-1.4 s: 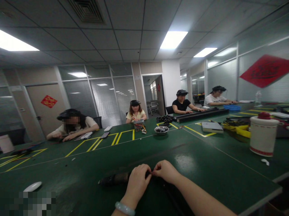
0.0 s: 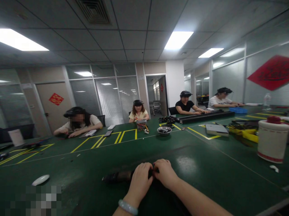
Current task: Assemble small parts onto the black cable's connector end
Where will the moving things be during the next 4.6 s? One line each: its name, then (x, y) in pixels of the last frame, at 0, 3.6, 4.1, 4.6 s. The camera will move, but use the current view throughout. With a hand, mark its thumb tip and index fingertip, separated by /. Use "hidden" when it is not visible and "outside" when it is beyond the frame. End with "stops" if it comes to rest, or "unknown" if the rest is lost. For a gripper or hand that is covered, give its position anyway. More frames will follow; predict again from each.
left hand: (149, 176)/(152, 171) (159, 182)/(157, 167) unknown

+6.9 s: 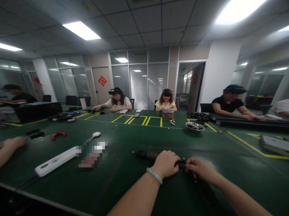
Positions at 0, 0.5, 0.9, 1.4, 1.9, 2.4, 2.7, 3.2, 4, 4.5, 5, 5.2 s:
left hand: (179, 166)/(180, 161) (181, 164)/(181, 159) (179, 164)/(182, 160) (180, 164)/(183, 162) (179, 165)/(182, 165) stops
right hand: (186, 166)/(187, 169) (184, 160)/(184, 162) (188, 166)/(187, 167) stops

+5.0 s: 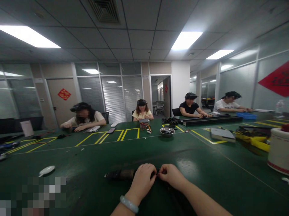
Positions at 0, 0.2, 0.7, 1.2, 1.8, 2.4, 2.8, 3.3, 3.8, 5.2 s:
left hand: (154, 175)/(156, 174) (154, 176)/(156, 175) (154, 176)/(156, 174) (152, 173)/(153, 163) (153, 176)/(156, 173) (153, 175)/(156, 174) (153, 175)/(156, 175) (153, 176)/(156, 174) (152, 176)/(155, 168) (154, 176)/(156, 174)

